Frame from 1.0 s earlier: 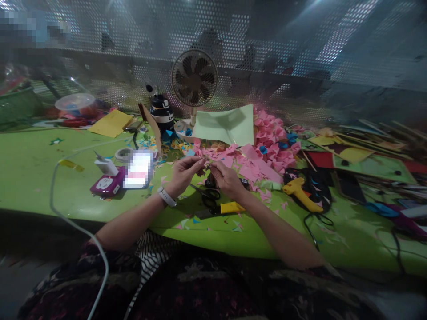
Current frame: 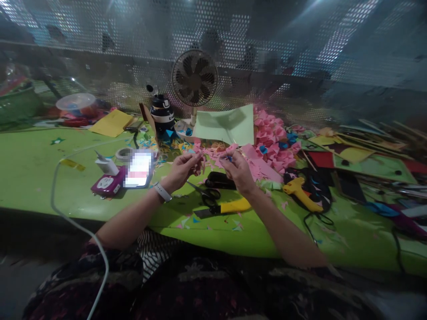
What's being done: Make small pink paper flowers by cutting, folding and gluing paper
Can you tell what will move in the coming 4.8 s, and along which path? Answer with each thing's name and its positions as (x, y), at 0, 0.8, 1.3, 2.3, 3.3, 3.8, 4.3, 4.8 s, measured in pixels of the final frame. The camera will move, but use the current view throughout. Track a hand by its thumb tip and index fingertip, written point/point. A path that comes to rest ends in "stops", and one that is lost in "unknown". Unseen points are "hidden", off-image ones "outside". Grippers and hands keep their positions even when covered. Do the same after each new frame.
small rolled green paper strip: (203, 157) (210, 163) (207, 162) (212, 163) (212, 164) (211, 163) stops
thin blue quilling tool: (217, 165) (227, 162) (224, 163) hidden hidden hidden hidden hidden
left hand: (201, 155)/(201, 163) (209, 163)/(210, 166) (208, 161)/(208, 163) (211, 165)/(209, 169) (210, 166)/(209, 169) (210, 164)/(207, 170) (207, 161)/(204, 165) (207, 162)/(205, 165)

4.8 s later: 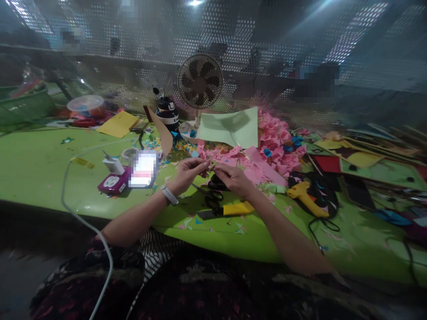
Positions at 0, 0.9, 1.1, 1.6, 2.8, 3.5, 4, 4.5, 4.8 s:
small rolled green paper strip: (211, 165) (209, 163) (210, 163) (210, 163) (211, 163) (211, 165) (212, 165) (208, 164) (204, 157)
left hand: (210, 163)/(208, 166) (209, 162)/(206, 164) (209, 162)/(207, 163) (209, 162)/(207, 164) (209, 162)/(206, 164) (210, 163)/(207, 164) (211, 164)/(208, 165) (202, 154)/(200, 157) (205, 157)/(203, 159)
right hand: (214, 171)/(210, 175) (212, 171)/(205, 169) (213, 172)/(205, 170) (213, 170)/(206, 165) (214, 169)/(210, 168) (213, 170)/(209, 168) (214, 169)/(209, 168) (213, 169)/(209, 169) (227, 164)/(226, 163)

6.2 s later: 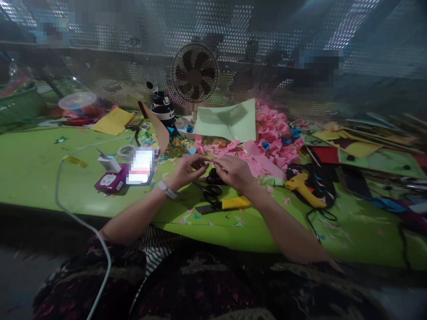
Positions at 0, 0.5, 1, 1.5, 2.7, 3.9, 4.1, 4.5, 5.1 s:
yellow hot glue gun: (302, 187) (302, 187) (302, 187) (302, 187) (298, 185) (231, 164) (221, 163) (226, 164) (227, 166)
small pink paper flower: hidden hidden (190, 161) (188, 161) (199, 152) (204, 151) (201, 151) (204, 153) (206, 154)
small rolled green paper strip: (209, 160) (201, 157) hidden hidden hidden hidden hidden hidden hidden
left hand: (210, 167)/(211, 162) (201, 160)/(201, 161) (187, 159)/(187, 158) (183, 160)/(184, 161) (202, 158)/(195, 157) (202, 157)/(199, 159) (203, 157)/(201, 158) (207, 159)/(204, 160) (207, 159)/(203, 160)
right hand: (215, 165)/(211, 162) (217, 161)/(213, 159) (204, 170)/(201, 170) (197, 172)/(196, 172) (297, 194)/(304, 185) (224, 176)/(227, 175) (215, 174)/(219, 176) (219, 174)/(224, 177) (218, 175)/(225, 179)

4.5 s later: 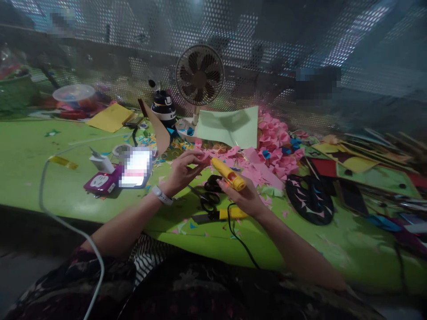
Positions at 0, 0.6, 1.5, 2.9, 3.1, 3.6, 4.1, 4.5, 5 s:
yellow hot glue gun: (228, 174) (229, 176) (228, 176) (260, 186) (290, 205) (296, 203) stops
small pink paper flower: (205, 159) (206, 160) (206, 159) (203, 156) (203, 155) (195, 144) (188, 135) (188, 140) (189, 141)
left hand: (207, 165)/(203, 166) (207, 165)/(203, 166) (207, 166)/(203, 167) (201, 160)/(198, 162) (202, 160)/(198, 162) (192, 149)/(189, 151) (185, 142)/(182, 143) (188, 143)/(185, 146) (188, 144)/(186, 148)
right hand: (219, 183)/(223, 186) (218, 184)/(225, 188) (218, 185)/(225, 190) (250, 193)/(259, 191) (279, 212)/(289, 209) (293, 211)/(300, 205) (201, 173)/(199, 172) (196, 174)/(192, 174) (191, 178)/(189, 175)

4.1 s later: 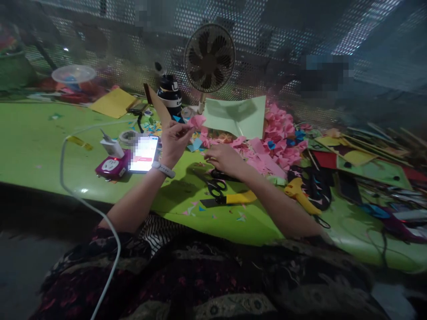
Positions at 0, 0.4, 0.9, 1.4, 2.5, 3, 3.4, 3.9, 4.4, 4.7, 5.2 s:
small pink paper flower: (198, 122) (198, 127) (198, 128) (199, 129) (214, 144) (219, 145) (221, 144) (221, 145) stops
small rolled green paper strip: hidden hidden hidden (197, 161) (220, 146) hidden hidden hidden hidden hidden hidden
left hand: (195, 129)/(192, 130) (198, 129)/(195, 134) (198, 131)/(195, 135) (198, 132)/(195, 135) (210, 149)/(209, 151) (215, 154)/(217, 152) (216, 155)/(218, 153) (215, 156)/(218, 154) (217, 157)/(220, 154) stops
right hand: (209, 160)/(206, 160) (202, 162)/(198, 162) (197, 166)/(195, 163) (203, 166)/(194, 166) (220, 151)/(224, 144) (225, 150)/(227, 140) stops

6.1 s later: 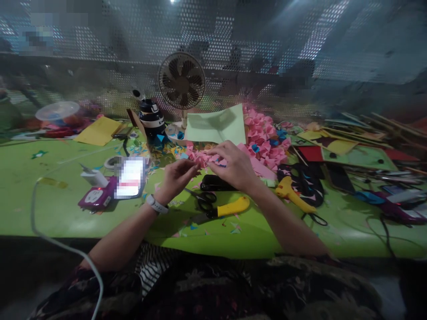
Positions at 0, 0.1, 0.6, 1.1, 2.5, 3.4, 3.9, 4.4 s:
small pink paper flower: (202, 160) (200, 160) (202, 163) (203, 164) (203, 159) (200, 157) (201, 161) (225, 144)
left hand: (200, 167)/(197, 168) (200, 168)/(198, 168) (201, 170)/(200, 170) (201, 171)/(200, 171) (195, 165)/(198, 162) (191, 160)/(193, 166) (199, 166)/(193, 169) (198, 164)/(193, 169)
right hand: (209, 161)/(206, 155) (208, 162)/(205, 157) (208, 162)/(204, 161) (209, 163)/(204, 164) (209, 164)/(206, 160) (210, 162)/(207, 153) (208, 169)/(200, 157) (230, 149)/(227, 140)

